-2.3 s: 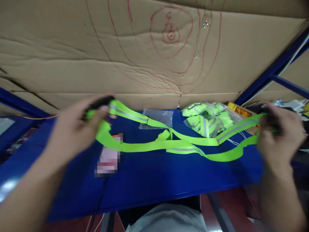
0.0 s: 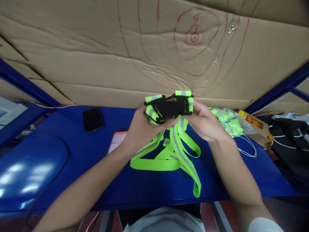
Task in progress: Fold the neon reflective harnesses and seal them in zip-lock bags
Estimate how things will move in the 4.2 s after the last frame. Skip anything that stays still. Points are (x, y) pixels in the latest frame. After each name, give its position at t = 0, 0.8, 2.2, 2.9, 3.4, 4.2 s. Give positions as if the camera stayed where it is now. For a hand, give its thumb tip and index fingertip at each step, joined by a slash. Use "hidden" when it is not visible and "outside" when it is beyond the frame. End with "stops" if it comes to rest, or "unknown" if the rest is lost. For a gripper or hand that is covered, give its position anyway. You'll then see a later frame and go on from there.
neon reflective harness: (171, 132) (171, 139) (167, 142) (174, 139) (170, 131) (175, 129)
left hand: (180, 123)/(173, 109) (181, 125)/(175, 111) (174, 121)/(178, 114) (186, 139)/(189, 131) (184, 135)/(186, 121) (168, 132)/(168, 95)
right hand: (177, 116)/(172, 103) (178, 121)/(173, 107) (176, 119)/(170, 109) (191, 125)/(177, 107) (187, 137)/(179, 105) (193, 120)/(175, 122)

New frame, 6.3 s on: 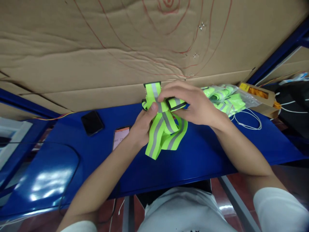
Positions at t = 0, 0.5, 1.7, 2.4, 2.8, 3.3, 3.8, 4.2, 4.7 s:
neon reflective harness: (163, 119) (167, 114) (157, 112) (164, 119) (202, 108) (198, 113) (201, 109) (199, 113) (192, 122)
clear zip-lock bag: hidden hidden hidden (170, 103) (165, 113) (172, 124) (171, 127) (175, 123) (165, 125)
left hand: (158, 100)/(167, 99) (174, 122)/(172, 109) (158, 105)/(156, 96) (151, 103)/(160, 95) (165, 112)/(157, 105) (170, 139)/(176, 136) (176, 148)/(186, 123) (190, 138)/(181, 109) (188, 140)/(180, 113)
right hand: (171, 109)/(157, 103) (171, 113)/(163, 94) (159, 104)/(155, 99) (162, 118)/(165, 107) (201, 108)/(206, 98) (198, 112)/(200, 102) (203, 109)/(205, 98) (198, 112)/(200, 103) (190, 122)/(189, 114)

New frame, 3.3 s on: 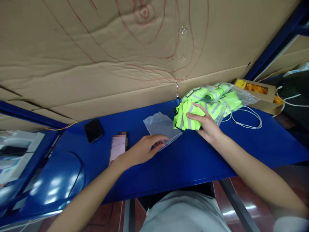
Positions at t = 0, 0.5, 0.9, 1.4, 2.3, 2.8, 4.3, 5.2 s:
neon reflective harness: (188, 116) (191, 112) (188, 116) (183, 125) (180, 132) (180, 136) (170, 145) (179, 147)
clear zip-lock bag: (162, 128) (164, 131) (166, 127) (157, 130) (157, 133) (157, 149) (150, 149) (144, 149)
left hand: (162, 143)/(168, 140) (170, 151)/(180, 126) (182, 141)/(172, 112) (181, 143)/(172, 116) (181, 142)/(177, 119) (180, 146)/(176, 125) (171, 159)/(171, 133) (185, 155)/(185, 119)
right hand: (187, 115)/(190, 104) (192, 111)/(196, 100) (186, 115)/(190, 105) (179, 126)/(180, 117) (175, 133)/(174, 128) (176, 134)/(174, 128) (170, 148)/(166, 144) (179, 147)/(175, 145)

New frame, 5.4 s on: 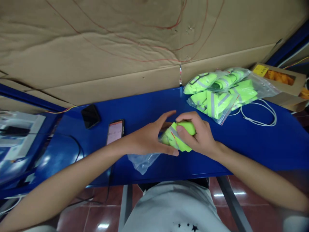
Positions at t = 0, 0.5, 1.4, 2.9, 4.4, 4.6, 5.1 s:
neon reflective harness: (178, 137) (171, 152) (163, 144) (162, 162) (164, 138) (164, 141) (162, 152)
clear zip-lock bag: (151, 153) (151, 168) (151, 160) (150, 167) (164, 139) (171, 141) (164, 147)
left hand: (181, 156)/(181, 115) (180, 167)/(175, 164) (167, 145)/(169, 128) (173, 159)/(167, 155) (177, 151)/(175, 116) (181, 151)/(182, 122) (169, 135)/(167, 128)
right hand: (177, 128)/(175, 122) (170, 147)/(177, 152) (170, 146)/(164, 132) (167, 153)/(167, 154) (167, 143)/(173, 122) (169, 137)/(180, 124) (170, 138)/(167, 135)

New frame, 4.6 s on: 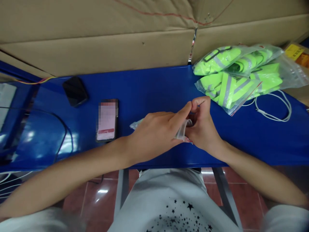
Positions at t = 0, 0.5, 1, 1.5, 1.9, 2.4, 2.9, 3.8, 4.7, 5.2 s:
neon reflective harness: (168, 131) (167, 143) (160, 141) (156, 138) (154, 139) (155, 146) (155, 149) (157, 152) (152, 148) (151, 151)
clear zip-lock bag: (176, 131) (169, 138) (160, 139) (156, 136) (154, 138) (155, 145) (156, 147) (157, 151) (152, 147) (150, 150)
left hand: (187, 142)/(191, 108) (176, 124)/(175, 115) (158, 115)/(165, 115) (154, 123)/(162, 116) (150, 120)/(159, 121) (154, 126)/(165, 125) (155, 128)/(166, 127) (158, 132)/(169, 131) (155, 128)/(159, 128) (155, 131)/(158, 131)
right hand: (173, 125)/(189, 111) (178, 127)/(172, 123) (170, 122)/(172, 120) (170, 115)/(175, 117) (171, 120)/(178, 120) (173, 127)/(174, 127) (173, 132)/(173, 131) (173, 136)/(171, 134) (163, 132)/(166, 132) (160, 135)/(161, 133)

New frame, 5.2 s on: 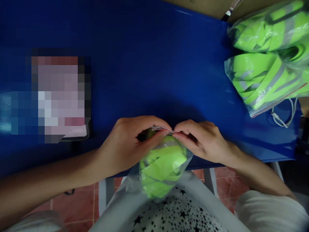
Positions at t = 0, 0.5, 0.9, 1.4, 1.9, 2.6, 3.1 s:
neon reflective harness: (162, 165) (171, 164) (169, 172) (170, 164) (171, 153) (176, 158) (175, 163)
clear zip-lock bag: (161, 163) (170, 162) (168, 171) (169, 162) (171, 153) (174, 157) (173, 164)
left hand: (165, 130)/(171, 131) (164, 129)/(174, 132) (167, 142)/(171, 146) (163, 120)/(170, 126) (176, 168)/(178, 129) (178, 179)/(185, 131) (174, 171)/(184, 132)
right hand: (174, 138)/(174, 134) (179, 141)/(182, 136) (178, 152)/(179, 144) (191, 136)/(190, 136) (197, 126)/(191, 123) (203, 129)/(198, 128) (198, 137)/(193, 133)

